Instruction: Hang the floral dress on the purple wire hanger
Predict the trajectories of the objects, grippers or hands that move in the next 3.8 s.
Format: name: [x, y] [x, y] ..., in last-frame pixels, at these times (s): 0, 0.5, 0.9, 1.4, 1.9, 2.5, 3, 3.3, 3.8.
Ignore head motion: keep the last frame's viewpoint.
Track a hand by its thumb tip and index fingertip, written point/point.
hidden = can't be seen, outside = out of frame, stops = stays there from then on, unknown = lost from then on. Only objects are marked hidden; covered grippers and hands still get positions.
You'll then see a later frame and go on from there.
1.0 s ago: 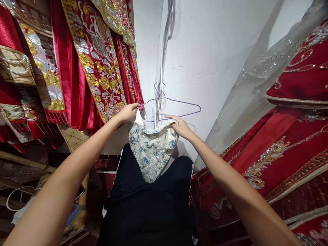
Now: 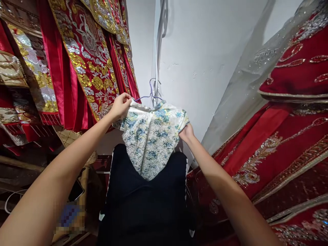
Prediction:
floral dress: [152, 138] [155, 128] [145, 146] [135, 146] [150, 130] [149, 133] [149, 135] [152, 134] [154, 134]
purple wire hanger: [153, 99] [154, 93] [135, 105] [142, 114] [155, 95] [156, 107] stops
left hand: [132, 101]/[132, 100] [136, 99]/[131, 104] [143, 102]/[141, 112] [153, 107]/[155, 104] unknown
right hand: [179, 118]/[171, 117] [189, 93]/[173, 91] [150, 128]/[152, 109] [160, 127]/[164, 110] [169, 114]/[174, 97] [153, 140]/[155, 146] [153, 151]/[155, 155] [154, 153]/[154, 158] [153, 152]/[153, 160]

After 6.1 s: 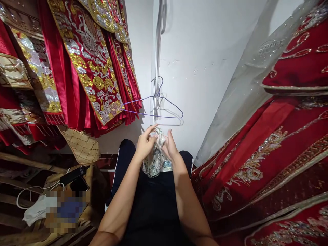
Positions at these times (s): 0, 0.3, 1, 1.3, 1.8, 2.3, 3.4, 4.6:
floral dress: [155, 156] [152, 155] [150, 144] [153, 143] [160, 134] [156, 132] [139, 142] [155, 135]
purple wire hanger: [154, 105] [154, 105] [154, 105] [165, 104] [158, 98] [156, 99] [140, 110] [154, 102]
left hand: [158, 135]/[157, 127] [151, 134]/[156, 133] [130, 128]/[128, 131] [140, 108]/[143, 107] [138, 98]/[134, 102] [135, 102]/[133, 106] [147, 96]/[146, 106] [145, 115]/[145, 114]
right hand: [169, 129]/[153, 132] [149, 142]/[150, 141] [174, 121]/[173, 121] [173, 127]/[169, 124] [189, 111]/[187, 111] unknown

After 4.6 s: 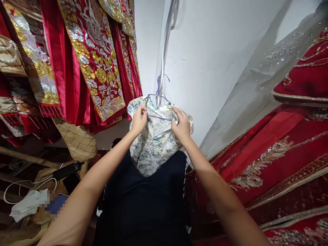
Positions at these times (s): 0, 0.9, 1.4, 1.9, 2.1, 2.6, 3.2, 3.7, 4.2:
left hand: [147, 114]/[147, 113] [155, 114]/[152, 114] [148, 146]/[148, 142] [154, 153]/[155, 153] [155, 152]/[157, 152] [152, 153]/[154, 154] [157, 111]/[158, 103] [130, 98]/[133, 99] [135, 134]/[135, 134]
right hand: [176, 122]/[173, 107] [155, 132]/[158, 122] [152, 147]/[153, 147] [154, 151]/[156, 150] [155, 151]/[156, 152] [156, 140]/[155, 143] [162, 108]/[161, 111] [157, 123]/[159, 128] [153, 144]/[153, 150]

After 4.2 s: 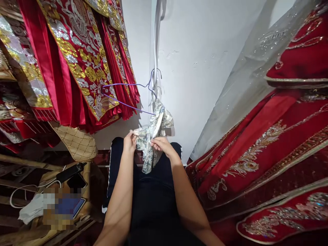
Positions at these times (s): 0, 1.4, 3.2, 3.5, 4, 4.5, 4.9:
floral dress: [152, 135] [153, 137] [154, 128] [161, 120] [146, 136] [147, 121] [152, 125]
purple wire hanger: [139, 94] [139, 94] [154, 95] [152, 88] [136, 97] [164, 87] [161, 86]
left hand: [134, 131]/[134, 130] [127, 119]/[130, 119] [127, 103]/[124, 105] [130, 110]/[128, 109] [143, 94]/[143, 98] [134, 100]/[141, 105] [145, 129]/[143, 125]
right hand: [151, 139]/[152, 145] [170, 112]/[173, 115] [194, 99]/[185, 104] [196, 74]/[188, 80] [159, 122]/[159, 104] [173, 111]/[182, 92] [173, 107]/[180, 88]

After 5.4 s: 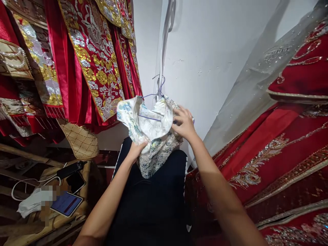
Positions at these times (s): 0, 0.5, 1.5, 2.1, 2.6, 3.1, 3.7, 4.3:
floral dress: [151, 135] [152, 131] [153, 130] [156, 133] [155, 134] [154, 131] [156, 155] [151, 146]
left hand: [148, 142]/[143, 133] [152, 151]/[148, 142] [152, 155]/[154, 154] [152, 135]/[154, 131] [156, 107]/[156, 109] [120, 114]/[119, 120] [163, 127]/[164, 128] [135, 139]/[130, 141]
right hand: [169, 124]/[170, 123] [153, 150]/[155, 155] [157, 145]/[159, 150] [166, 105]/[165, 110] [159, 114]/[159, 119] [158, 131]/[159, 136] [160, 134]/[154, 134] [161, 117]/[160, 116]

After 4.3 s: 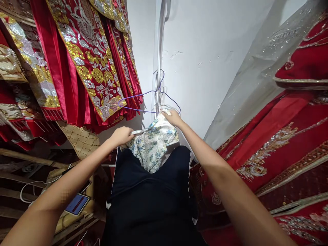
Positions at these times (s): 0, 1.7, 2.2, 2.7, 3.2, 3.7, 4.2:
floral dress: [153, 143] [160, 135] [158, 131] [160, 126] [146, 147] [124, 138] [153, 124]
purple wire hanger: [153, 100] [159, 98] [157, 96] [160, 90] [142, 107] [131, 103] [157, 84]
left hand: [137, 137]/[131, 139] [140, 99]/[141, 100] [136, 100]/[139, 93] [143, 84]/[141, 87] [150, 104]/[147, 108] [143, 82]/[150, 87] unknown
right hand: [162, 113]/[161, 112] [195, 113]/[194, 109] unknown

